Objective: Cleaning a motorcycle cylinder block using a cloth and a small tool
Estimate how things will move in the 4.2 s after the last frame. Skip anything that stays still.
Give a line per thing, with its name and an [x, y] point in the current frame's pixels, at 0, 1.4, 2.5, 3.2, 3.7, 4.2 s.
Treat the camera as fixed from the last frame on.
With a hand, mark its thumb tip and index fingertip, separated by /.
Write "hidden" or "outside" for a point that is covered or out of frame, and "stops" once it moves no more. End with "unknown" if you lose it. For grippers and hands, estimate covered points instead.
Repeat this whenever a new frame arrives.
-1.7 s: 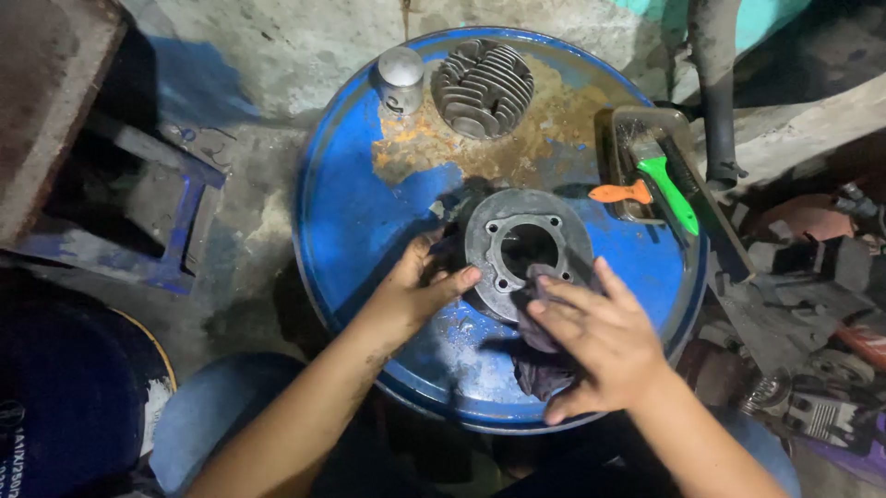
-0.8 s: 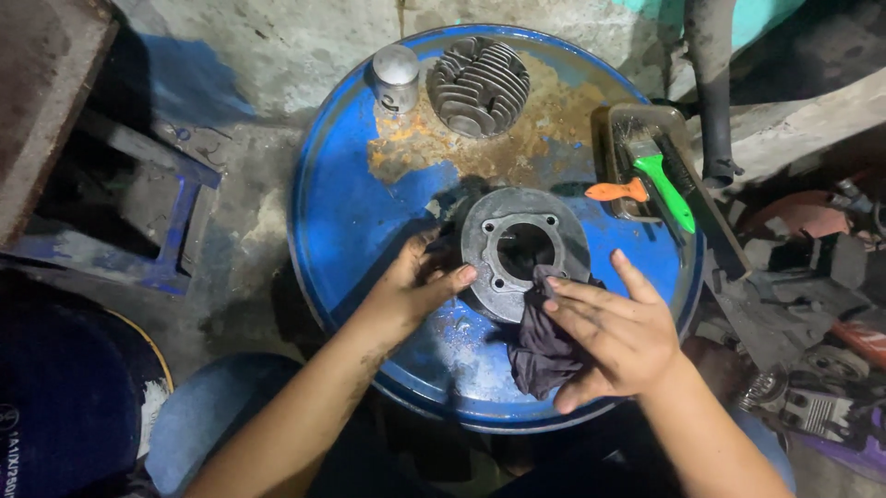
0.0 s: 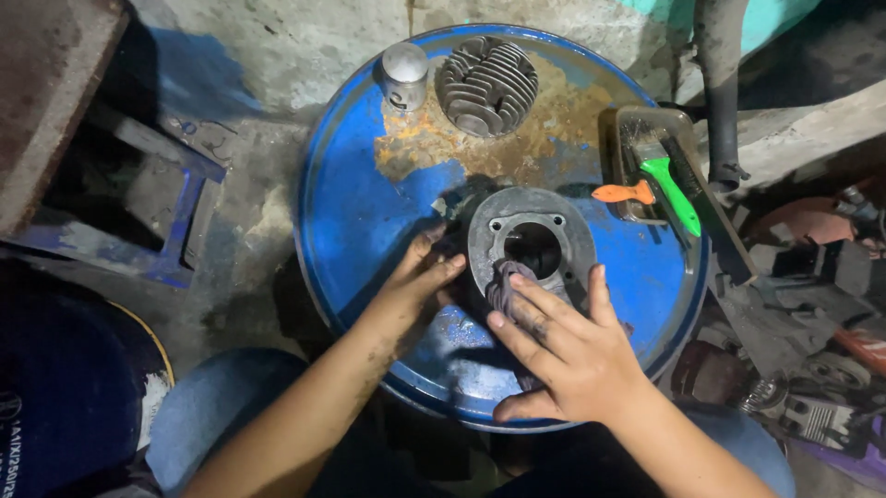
dark purple cloth rag: [523, 315] [544, 307] [547, 311] [548, 316] [553, 314] [554, 323]
left hand: [460, 262]/[457, 229] [464, 258]/[457, 223] [465, 260]/[460, 222] [465, 264]/[458, 224] [471, 264]/[457, 224] [483, 262]/[463, 217]
right hand: [495, 421]/[493, 319] [455, 338]/[471, 283] [459, 346]/[475, 284] [460, 355]/[475, 292] [457, 342]/[460, 293] [477, 347]/[492, 296]

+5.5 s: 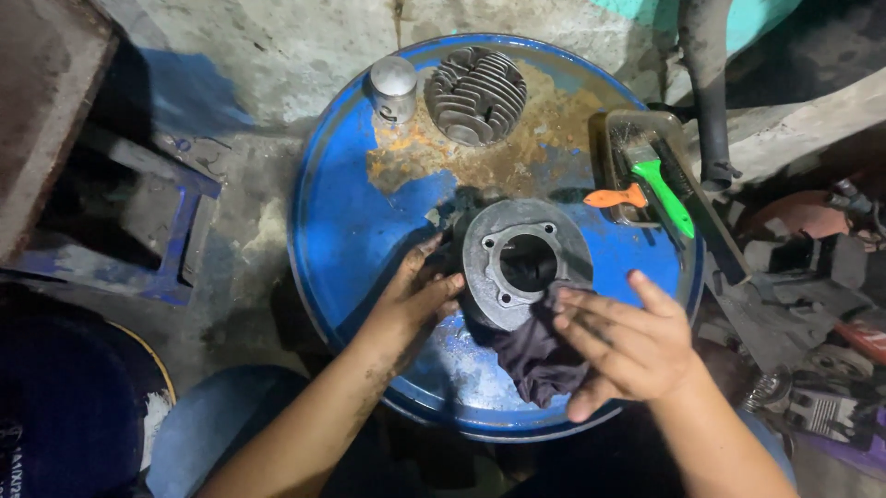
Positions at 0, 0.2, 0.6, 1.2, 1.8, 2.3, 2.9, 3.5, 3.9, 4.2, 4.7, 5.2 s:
dark purple cloth rag: [541, 349] [555, 347] [562, 329] [535, 341] [525, 336] [538, 329] [538, 329] [536, 330] [535, 333] [534, 333] [533, 344] [536, 344]
right hand: [571, 426]/[563, 325] [596, 394]/[590, 292] [561, 335]/[563, 234] [501, 390]/[465, 267] [486, 379]/[459, 298] [486, 388]/[467, 272] [469, 340]/[514, 220] [475, 317]/[534, 203] [465, 335]/[494, 213] [466, 323]/[506, 208] [514, 423]/[472, 311] [498, 425]/[466, 303]

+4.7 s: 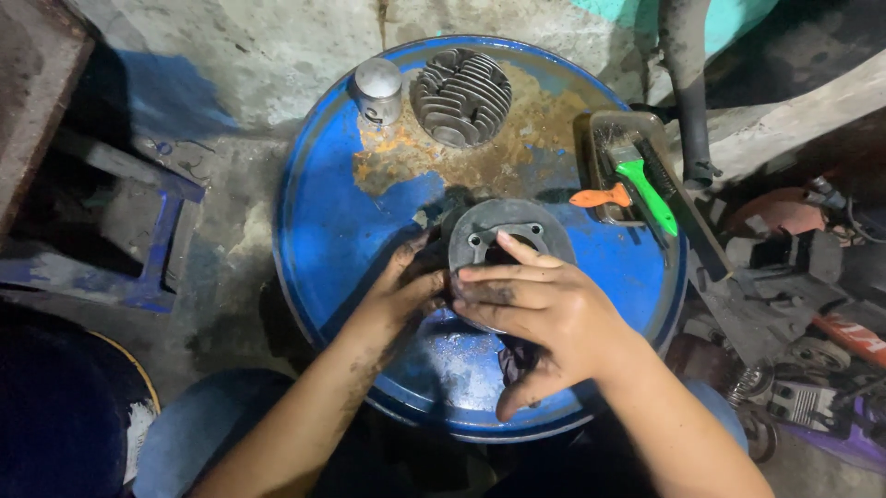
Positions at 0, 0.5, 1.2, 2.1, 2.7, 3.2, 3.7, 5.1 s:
dark purple cloth rag: [521, 343] [523, 343] [528, 336] [529, 338] [523, 345] [524, 344] [530, 342] [534, 354]
right hand: [503, 423]/[459, 312] [487, 425]/[453, 304] [459, 359]/[498, 226] [473, 368]/[491, 234] [542, 399]/[468, 296] [481, 390]/[459, 273] [465, 368]/[486, 225] [473, 339]/[465, 295]

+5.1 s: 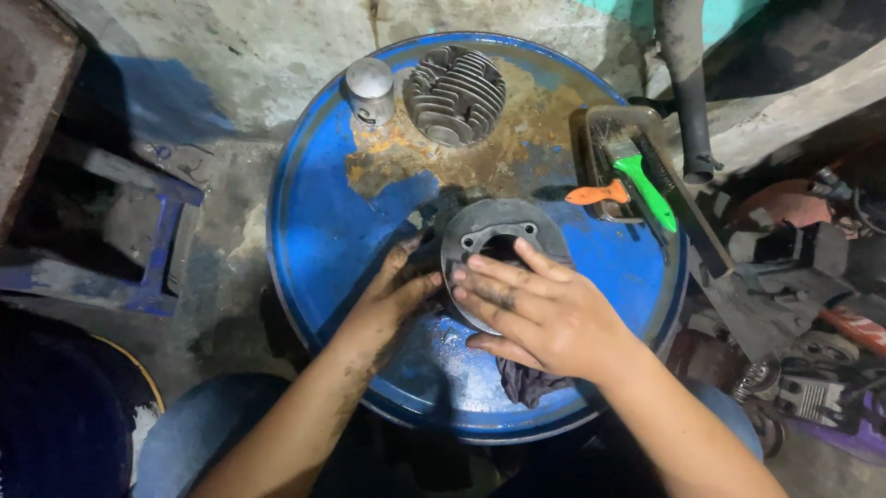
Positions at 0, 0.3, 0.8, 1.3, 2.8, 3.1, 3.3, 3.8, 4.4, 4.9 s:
dark purple cloth rag: [529, 357] [524, 356] [521, 335] [532, 330] [533, 297] [526, 292] [522, 294] [516, 292] [509, 294] [506, 298]
right hand: [467, 342]/[458, 297] [468, 337]/[471, 331] [491, 361]/[508, 315] [552, 309]/[559, 294] [538, 302]/[536, 219] [511, 285]/[518, 206] [494, 290]/[510, 207] [482, 317]/[479, 217] [491, 370]/[458, 267] [480, 349]/[451, 264]

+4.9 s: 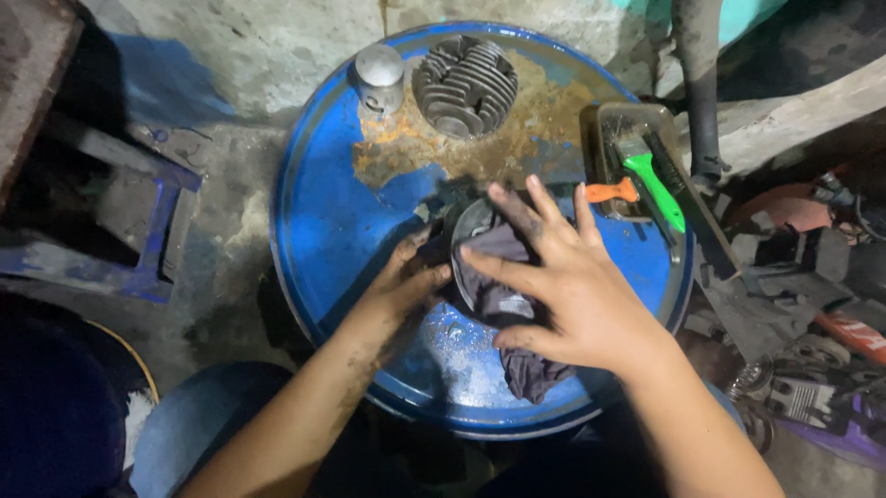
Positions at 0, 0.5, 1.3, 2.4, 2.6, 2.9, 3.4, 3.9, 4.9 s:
dark purple cloth rag: [518, 293] [514, 291] [531, 292] [556, 278] [555, 283] [557, 281] [592, 295] [596, 296] [572, 320]
right hand: [491, 344]/[462, 257] [490, 350]/[461, 252] [560, 357]/[498, 306] [615, 334]/[554, 289] [575, 334]/[534, 259] [574, 302]/[556, 233] [657, 245]/[649, 246] [618, 274]/[652, 261] [577, 306]/[571, 281]

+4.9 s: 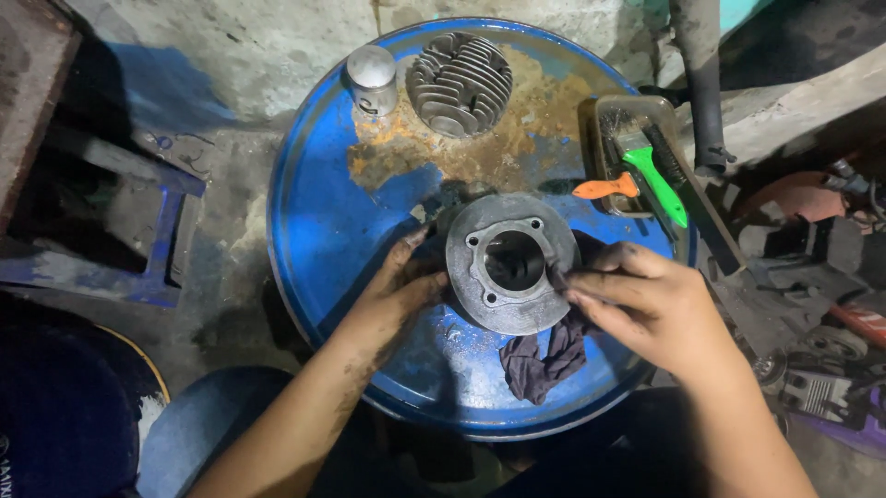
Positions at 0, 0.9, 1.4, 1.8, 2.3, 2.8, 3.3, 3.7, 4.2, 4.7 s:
right hand: [575, 306]/[568, 281] [570, 299]/[563, 276] [567, 293]/[553, 270] [573, 285]/[572, 268] [580, 278]/[579, 263] [563, 262]/[562, 257] [561, 262]/[559, 249] [554, 257]/[553, 243] [558, 270]/[556, 253] [543, 244]/[543, 230]

